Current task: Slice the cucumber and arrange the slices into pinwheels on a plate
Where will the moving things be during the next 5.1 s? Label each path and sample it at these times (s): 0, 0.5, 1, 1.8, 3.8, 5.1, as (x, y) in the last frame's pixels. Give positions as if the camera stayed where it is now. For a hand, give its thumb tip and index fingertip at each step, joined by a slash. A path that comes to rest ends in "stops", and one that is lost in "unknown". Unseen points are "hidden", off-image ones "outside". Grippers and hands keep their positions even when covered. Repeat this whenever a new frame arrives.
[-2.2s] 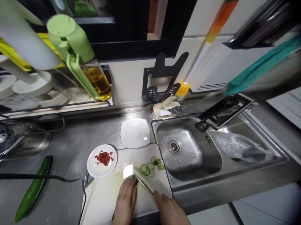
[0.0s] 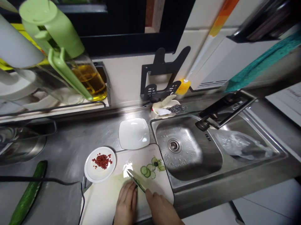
kitchen knife with black handle: (142, 186) (138, 183) (146, 191) hidden hidden (153, 187)
cucumber with a cut end: (135, 186) (135, 187) (135, 185) (134, 186) (129, 192) (91, 201)
left hand: (134, 191)/(136, 183) (134, 191)/(136, 183) (134, 192)/(136, 183) (134, 191)/(136, 183) (127, 196)/(128, 185) (95, 198)/(84, 189)
right hand: (158, 203)/(147, 195) (155, 197)/(144, 188) (170, 211)/(155, 201) unknown

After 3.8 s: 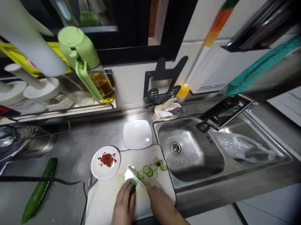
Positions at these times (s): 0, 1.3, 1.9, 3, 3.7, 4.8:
kitchen knife with black handle: hidden (156, 185) (159, 187) (161, 204) (159, 201) (144, 199)
cucumber with a cut end: (132, 190) (97, 197) (93, 207) stops
pale round cucumber slice: hidden (148, 185) (148, 183) (132, 184) (127, 188) (129, 183)
left hand: (131, 193)/(131, 183) (100, 194)/(90, 185) (149, 185)/(147, 179) (128, 182)/(130, 182) (123, 189)/(125, 189) (124, 184)/(126, 187)

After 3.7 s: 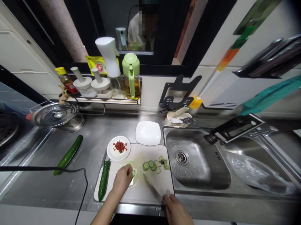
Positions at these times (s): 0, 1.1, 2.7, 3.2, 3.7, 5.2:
kitchen knife with black handle: (158, 193) (146, 186) hidden hidden (152, 197) (151, 196)
pale round cucumber slice: (133, 173) (135, 170) (121, 168) stops
thin round cucumber slice: hidden hidden hidden (145, 166) (146, 166) (137, 171)
left hand: (129, 173)/(132, 174) (131, 170)/(132, 173) (118, 169)/(119, 170) (119, 169)/(121, 168) (143, 168)/(146, 163) (136, 169)/(136, 170)
right hand: (171, 206)/(162, 198) (157, 202)/(148, 188) unknown

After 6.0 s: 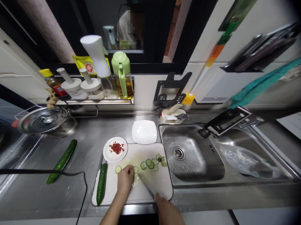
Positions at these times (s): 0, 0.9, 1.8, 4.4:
kitchen knife with black handle: (151, 192) (146, 185) (150, 191) hidden
right hand: (165, 212)/(155, 196) (158, 201)/(149, 187) (164, 211)/(154, 193) unknown

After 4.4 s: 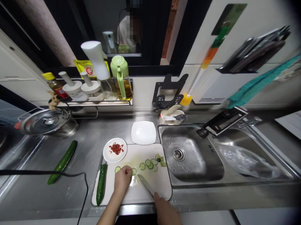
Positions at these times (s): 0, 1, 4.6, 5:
kitchen knife with black handle: hidden (143, 186) hidden (148, 194)
thin round cucumber slice: (134, 171) (132, 172) (118, 170) (118, 170)
left hand: (130, 170)/(131, 172) (129, 170)/(131, 173) (138, 168)/(141, 166) (139, 168)/(141, 168)

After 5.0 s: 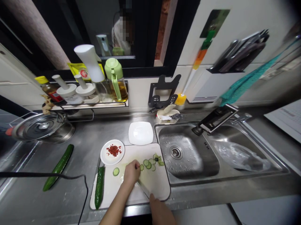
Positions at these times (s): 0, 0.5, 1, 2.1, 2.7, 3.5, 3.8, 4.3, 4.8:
kitchen knife with black handle: (147, 193) (150, 192) (144, 185) (143, 185) (149, 191) stops
thin round cucumber slice: (141, 167) (134, 170) (133, 171) (133, 171) (123, 171) (117, 170) stops
left hand: (137, 168)/(139, 168) (130, 171)/(132, 170) (128, 171)/(131, 171) (128, 170)/(130, 172) (121, 171)/(122, 173) (115, 169)/(116, 168) (137, 165)/(139, 162) (145, 164)/(149, 160) (145, 163)/(148, 163)
right hand: (149, 209)/(150, 200) (167, 209)/(155, 194) (158, 200)/(148, 187) (155, 200)/(146, 187) (163, 209)/(152, 192) (164, 210)/(153, 193) (163, 210)/(153, 194) stops

